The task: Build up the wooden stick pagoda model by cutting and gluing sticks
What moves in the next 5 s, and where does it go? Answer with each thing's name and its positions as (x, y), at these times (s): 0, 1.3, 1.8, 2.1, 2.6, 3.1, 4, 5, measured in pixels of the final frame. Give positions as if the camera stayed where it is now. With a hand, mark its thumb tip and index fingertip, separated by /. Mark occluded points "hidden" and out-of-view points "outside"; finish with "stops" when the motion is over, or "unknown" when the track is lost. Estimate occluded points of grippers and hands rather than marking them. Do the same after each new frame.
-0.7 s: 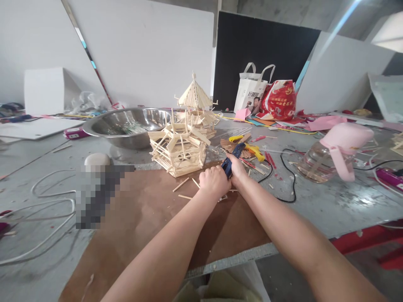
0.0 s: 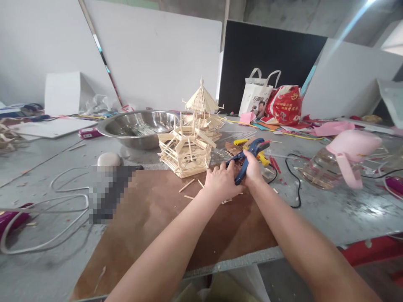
blue cutting pliers: (244, 159) (231, 173) stops
short wooden stick: hidden (191, 183) (195, 187) (203, 178) (207, 184) (209, 185) stops
short wooden stick: hidden (200, 188) (205, 188) (209, 187) stops
short wooden stick: hidden hidden hidden (221, 178) (210, 182) (211, 180) hidden hidden
left hand: (244, 186)/(235, 162) (188, 186)/(186, 188) (189, 189)/(188, 193) (201, 182)/(206, 179) (211, 184)/(212, 185) (214, 189)/(215, 191) (211, 192)/(210, 196) (213, 190)/(213, 194)
right hand: (244, 149)/(241, 153) (206, 195)/(209, 193) (216, 191)/(214, 193) (218, 172)/(215, 166) (213, 178)/(215, 176) (212, 178)/(214, 177) (209, 189)/(209, 187) (210, 186)/(211, 185)

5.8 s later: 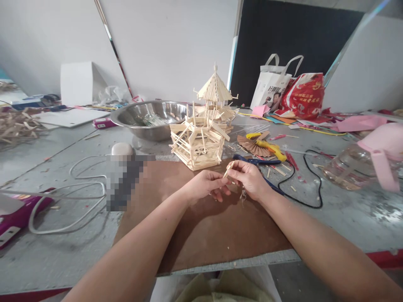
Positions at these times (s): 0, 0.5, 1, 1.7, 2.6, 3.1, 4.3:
blue cutting pliers: (254, 164) (252, 168) (250, 166) (241, 158) (249, 163) (257, 162) (257, 162)
short wooden stick: (226, 173) (217, 160) (218, 161) (217, 158) (214, 171) hidden (228, 182)
short wooden stick: (229, 168) (248, 188) stops
short wooden stick: (212, 195) (212, 195) (212, 195) (212, 195) (212, 195) (212, 195) (187, 189)
left hand: (230, 179)/(233, 186) (218, 168)/(216, 177) (218, 169)/(215, 181) (213, 165)/(213, 175) (205, 177)/(203, 182) (207, 164)/(207, 165) (222, 185)/(219, 190)
right hand: (227, 172)/(229, 172) (253, 181)/(254, 158) (255, 176)/(256, 154) (244, 168)/(240, 154) (246, 170)/(254, 160) (227, 177)/(224, 169) (273, 162)/(271, 164)

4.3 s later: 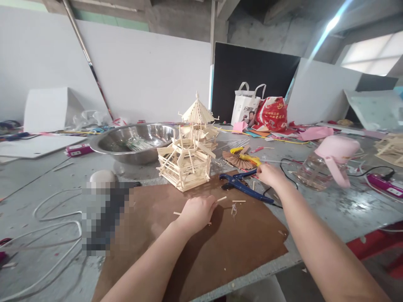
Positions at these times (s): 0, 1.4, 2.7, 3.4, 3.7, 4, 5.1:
long wooden chopstick: hidden (269, 155) (217, 209) (213, 205) (215, 214) (232, 190) (242, 173)
long wooden chopstick: hidden (270, 156) (220, 210) (217, 206) (220, 215) (236, 191) (246, 175)
clear and red chopstick wrapper: hidden (268, 155) (215, 212) (213, 207) (214, 216) (228, 195) (233, 183)
short wooden stick: (220, 200) (211, 194) (213, 202) (210, 197) (214, 202) (215, 203) (211, 199)
left hand: (214, 203)/(212, 209) (202, 202)/(204, 202) (226, 200)/(218, 219) (221, 194)/(215, 211) (227, 199)/(218, 216) (227, 201)/(219, 218) (221, 196)/(213, 210)
right hand: (258, 174)/(257, 176) (284, 160)/(291, 161) (231, 174)/(224, 179) (219, 186)/(214, 192) (234, 173)/(229, 178) (247, 161)/(244, 166) (247, 162)/(240, 166)

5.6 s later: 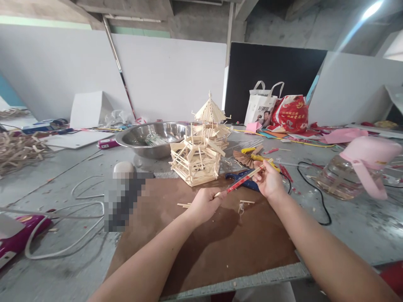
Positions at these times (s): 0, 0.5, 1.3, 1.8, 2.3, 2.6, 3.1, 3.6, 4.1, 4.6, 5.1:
long wooden chopstick: (246, 178) (273, 168) (263, 192) (265, 186) (249, 202) (253, 200) (258, 168) (271, 221) (296, 235) (269, 200) (250, 175)
long wooden chopstick: (247, 179) (273, 170) (261, 194) (266, 190) (242, 219) (242, 219) (242, 219) (242, 219) (242, 219) (242, 219) (258, 179)
clear and red chopstick wrapper: (236, 185) (223, 175) (243, 189) (290, 256) (290, 256) (290, 256) (290, 256) (290, 256) hidden hidden hidden
short wooden stick: (217, 195) hidden hidden hidden (223, 189) (236, 206) (237, 207) (238, 213) (237, 210) (226, 195) (224, 189)
left hand: (226, 193)/(215, 204) (205, 174)/(205, 188) (231, 198)/(229, 205) unknown
right hand: (264, 160)/(258, 163) (300, 162)/(292, 160) (258, 178)/(253, 187) (261, 162)/(252, 166) (238, 174)/(234, 177) (240, 173)/(239, 182) (271, 155)/(269, 162) (248, 197)/(260, 206) (260, 223)/(279, 233) (232, 207)/(238, 207) (249, 170)/(254, 173)

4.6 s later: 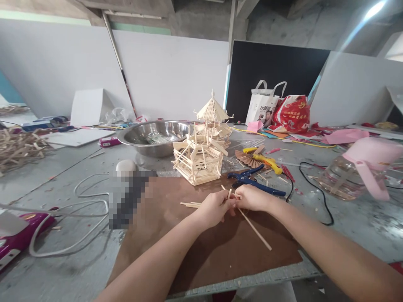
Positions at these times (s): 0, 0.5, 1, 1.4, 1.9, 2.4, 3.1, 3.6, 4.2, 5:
long wooden chopstick: (273, 199) (253, 175) (246, 179) (240, 177) (229, 174) (229, 174) (232, 178) (235, 180) stops
long wooden chopstick: (247, 218) (263, 179) (250, 189) (248, 189) (258, 174) (238, 178) (232, 184) stops
short wooden stick: (229, 194) (227, 188) (229, 195) (231, 201) (228, 198) (228, 197) (230, 199) (232, 202) hidden hidden
left hand: (236, 201)/(238, 204) (233, 190)/(235, 199) (239, 202)/(235, 212) (236, 206)/(230, 215) (235, 201)/(231, 211) (235, 201)/(231, 210) (237, 206)/(230, 215) (236, 209)/(233, 215) stops
right hand: (235, 206)/(241, 207) (253, 170)/(257, 172) (240, 191)/(241, 188) (240, 188)/(232, 186) (254, 176)/(246, 171) (239, 183)/(232, 175) (231, 194)/(226, 194) (231, 202)/(227, 200) (231, 203)/(231, 204) (232, 202)/(232, 203)

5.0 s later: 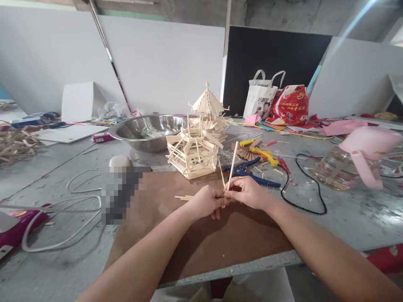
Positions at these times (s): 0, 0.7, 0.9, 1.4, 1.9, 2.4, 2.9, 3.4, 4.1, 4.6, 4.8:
blue cutting pliers: (244, 171) (244, 171) (244, 171) (244, 171) (243, 171) (250, 153) (244, 153) (248, 158) (245, 160) (238, 168) (241, 170)
long wooden chopstick: (231, 172) (226, 174) (227, 171) (240, 163) (220, 155) (219, 149) (224, 150) (233, 155) (224, 144) (234, 146) (231, 150)
short wooden stick: hidden (223, 192) (223, 190) (220, 184) (218, 178) (217, 176) (219, 178) (226, 184) hidden hidden hidden
left hand: (232, 202)/(227, 210) (232, 205)/(226, 212) (231, 204)/(226, 211) (226, 192)/(225, 199) (225, 183)/(224, 193) (224, 182)/(225, 188) (224, 184)/(223, 192) (230, 188)/(231, 196) (215, 170)/(214, 180) (215, 171)/(214, 173) (216, 173)/(216, 176)
right hand: (225, 195)/(226, 196) (223, 198)/(223, 202) (224, 197)/(224, 201) (227, 183)/(225, 182) (257, 180)/(252, 175) (254, 162)/(254, 161) (249, 163)/(247, 170) (244, 173)/(227, 169) (246, 173)/(244, 162) (240, 182)/(236, 173) (237, 183)/(240, 180)

